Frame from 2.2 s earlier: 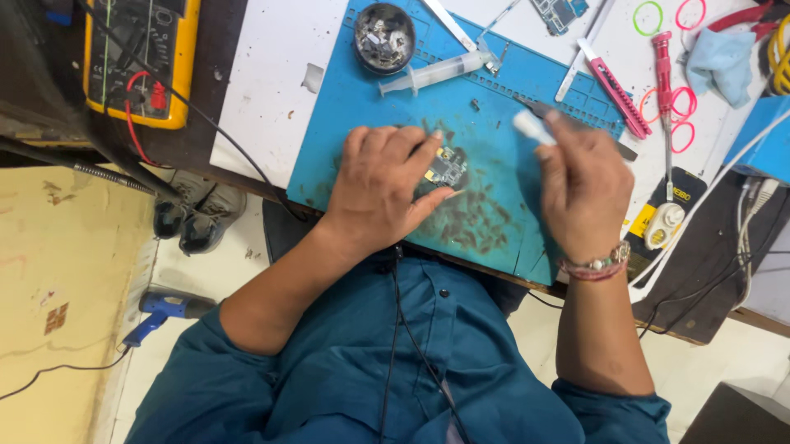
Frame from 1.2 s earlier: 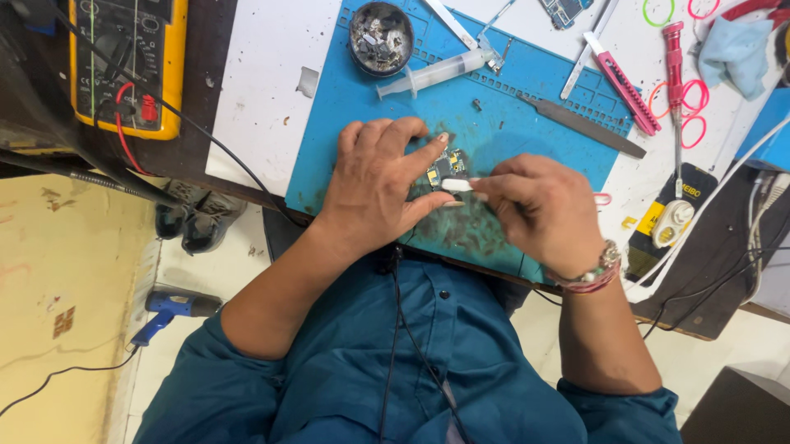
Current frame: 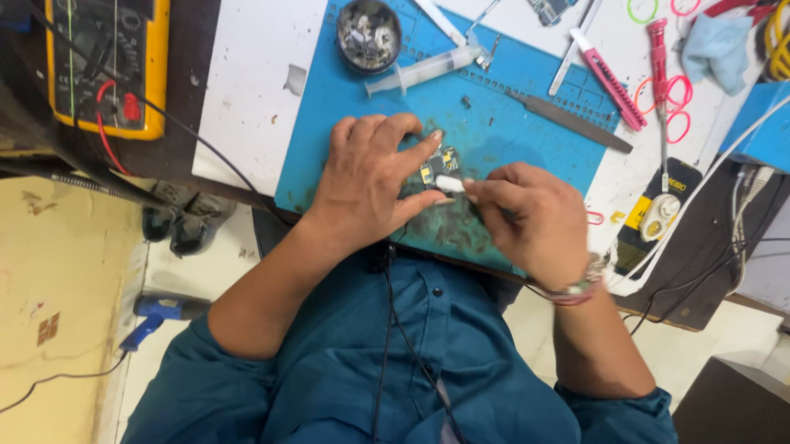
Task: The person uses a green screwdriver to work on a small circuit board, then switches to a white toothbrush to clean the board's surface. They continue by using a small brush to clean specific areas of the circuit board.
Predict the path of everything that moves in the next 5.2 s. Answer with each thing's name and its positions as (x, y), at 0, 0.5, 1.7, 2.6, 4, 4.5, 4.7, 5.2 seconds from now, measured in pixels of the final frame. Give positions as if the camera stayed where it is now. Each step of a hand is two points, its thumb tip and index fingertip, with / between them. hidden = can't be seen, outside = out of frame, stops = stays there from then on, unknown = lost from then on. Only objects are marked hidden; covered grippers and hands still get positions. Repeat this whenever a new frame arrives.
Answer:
white and pink toothbrush: (453, 184) (451, 173) (454, 176) (446, 179) (449, 192) (445, 179) (444, 191) (447, 200)
right hand: (485, 202)/(471, 191) (484, 195)/(471, 182) (479, 195)/(470, 182) (455, 195)/(458, 186) (459, 200)/(461, 189) stops

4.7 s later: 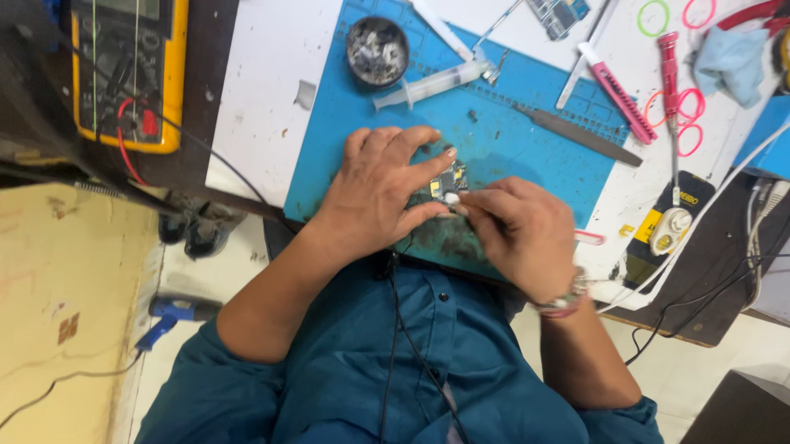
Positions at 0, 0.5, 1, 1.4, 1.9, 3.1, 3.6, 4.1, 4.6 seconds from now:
white and pink toothbrush: (453, 197) (456, 205) (453, 198) (455, 194) (455, 204) (442, 154) (481, 182) (446, 193) (549, 145)
small circuit board: (448, 184) (448, 182) (447, 181) (449, 181) (448, 180) (434, 170) (439, 167) (431, 166) (439, 169)
left hand: (442, 213)/(452, 152) (443, 211)/(450, 151) (442, 212)/(451, 152) (442, 213)/(452, 151) (441, 210)/(450, 149) (440, 199)/(432, 139) (440, 200)/(432, 138) (430, 197)/(432, 137) (444, 199)/(430, 137)
right hand: (466, 211)/(467, 199) (466, 208)/(465, 198) (463, 202)/(466, 194) (466, 209)/(469, 200) (466, 215)/(469, 207) (450, 173)/(456, 169) (453, 189)/(468, 155) (450, 173)/(443, 151) (525, 128)/(539, 130)

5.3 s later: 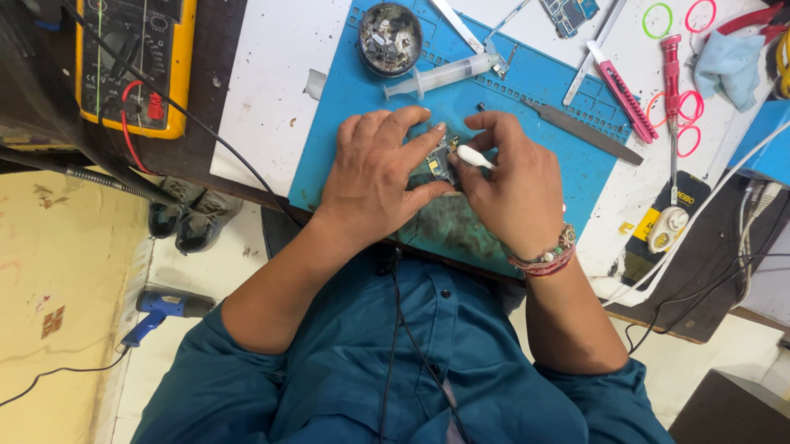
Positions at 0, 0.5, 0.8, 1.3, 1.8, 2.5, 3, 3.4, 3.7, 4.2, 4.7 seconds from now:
white and pink toothbrush: (474, 157) (473, 153) (461, 157) (522, 159) (478, 145) (548, 133) (480, 144) (476, 139) (460, 143) (538, 137) (481, 138)
clear plastic syringe: (441, 75) (441, 75) (441, 75) (430, 55) (435, 59) stops
round tin of metal parts: (390, 39) (390, 39) (390, 39) (381, 21) stops
right hand: (451, 159)/(474, 124) (452, 158)/(471, 126) (454, 168)/(467, 150) (497, 146)/(508, 130) (453, 154)/(476, 117) (502, 132)/(513, 127) (450, 153)/(476, 123) (451, 148)/(476, 123) (450, 157)/(470, 144) (511, 130)/(520, 118) (452, 152)/(478, 120)

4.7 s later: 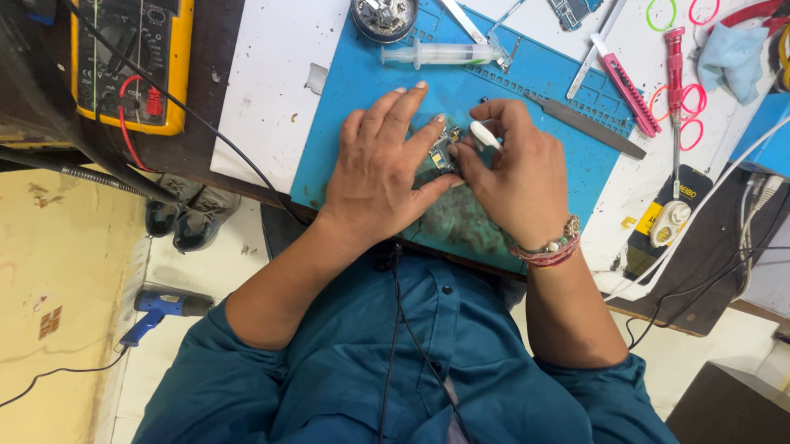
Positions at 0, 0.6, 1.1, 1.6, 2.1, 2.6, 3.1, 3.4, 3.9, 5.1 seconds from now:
white and pink toothbrush: (485, 134) (464, 183) (490, 143) (465, 171) (468, 151) (475, 179) (468, 140) (458, 145) (463, 135) (474, 150)
right hand: (455, 148)/(482, 116) (455, 170)/(471, 153) (498, 153)/(494, 131) (472, 171)/(480, 166) (465, 155)/(451, 115) (471, 161)/(477, 141) (481, 151)/(471, 124) (484, 159)/(474, 155) (481, 158)/(478, 153) (488, 158)/(478, 155)

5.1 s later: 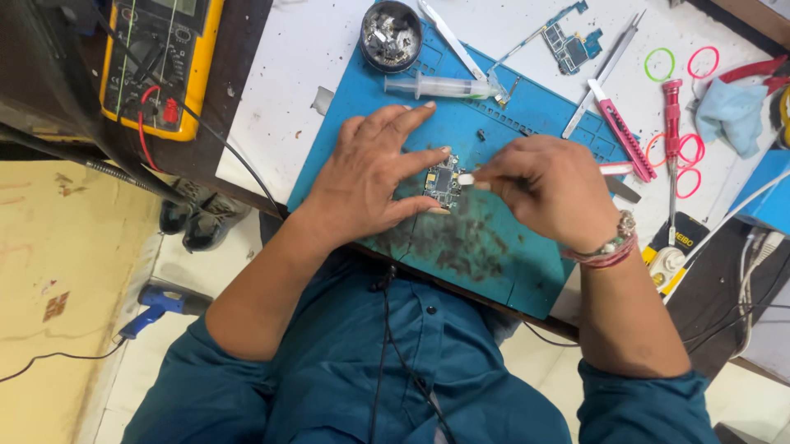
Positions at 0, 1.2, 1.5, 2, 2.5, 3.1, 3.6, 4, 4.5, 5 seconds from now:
white and pink toothbrush: (468, 179) (432, 191) (429, 193) (424, 194) (431, 194) (435, 200) (423, 189) (449, 172) (481, 155) (461, 182)
small circuit board: (443, 181) (441, 175) (441, 173) (440, 178) (444, 175) (443, 180) (441, 174) (450, 187) (455, 190) (457, 196)
left hand: (436, 211)/(443, 152) (434, 213)/(443, 153) (434, 211)/(442, 154) (435, 213)/(443, 156) (435, 214)/(445, 156) (436, 215)/(443, 158) (435, 214)/(442, 157) (435, 216)/(441, 150) (453, 221)/(442, 164) (451, 223)/(451, 165)
right hand: (481, 188)/(472, 183) (465, 206)/(454, 200) (464, 206)/(451, 199) (460, 205)/(449, 199) (465, 207)/(454, 201) (463, 206)/(457, 199) (459, 196)/(449, 189) (473, 181)/(464, 173) (492, 167)/(499, 158) (478, 191)/(474, 186)

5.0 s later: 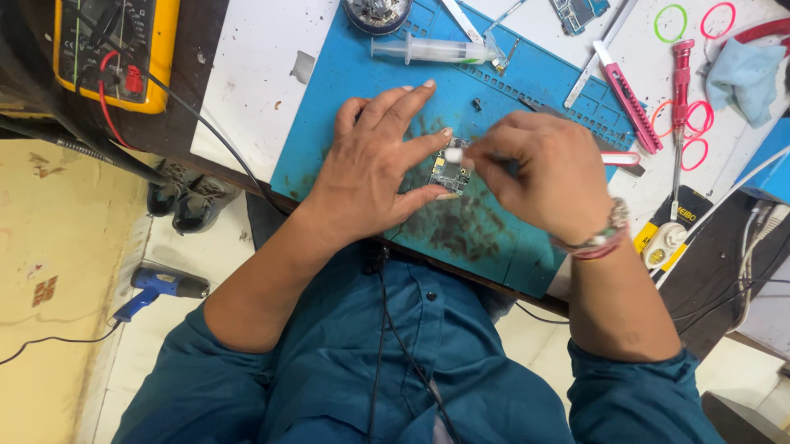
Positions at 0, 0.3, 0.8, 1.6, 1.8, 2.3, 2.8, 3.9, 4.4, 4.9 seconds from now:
white and pink toothbrush: (456, 154) (442, 171) (670, 49) (669, 95) stops
small circuit board: (452, 169) (451, 162) (447, 162) (438, 167) stops
pink utility knife: (630, 102) (630, 102) (611, 76) (565, 107) (518, 146) (482, 173) (478, 171) stops
left hand: (446, 199)/(445, 136) (443, 200)/(447, 137) (463, 197)/(438, 134) (438, 189)/(443, 142) stops
right hand: (474, 163)/(470, 158) (471, 180)/(463, 176) (636, 65)/(650, 62) (546, 105)/(548, 96) (504, 152)/(497, 131) (477, 181)/(476, 168) (480, 179)/(476, 167) stops

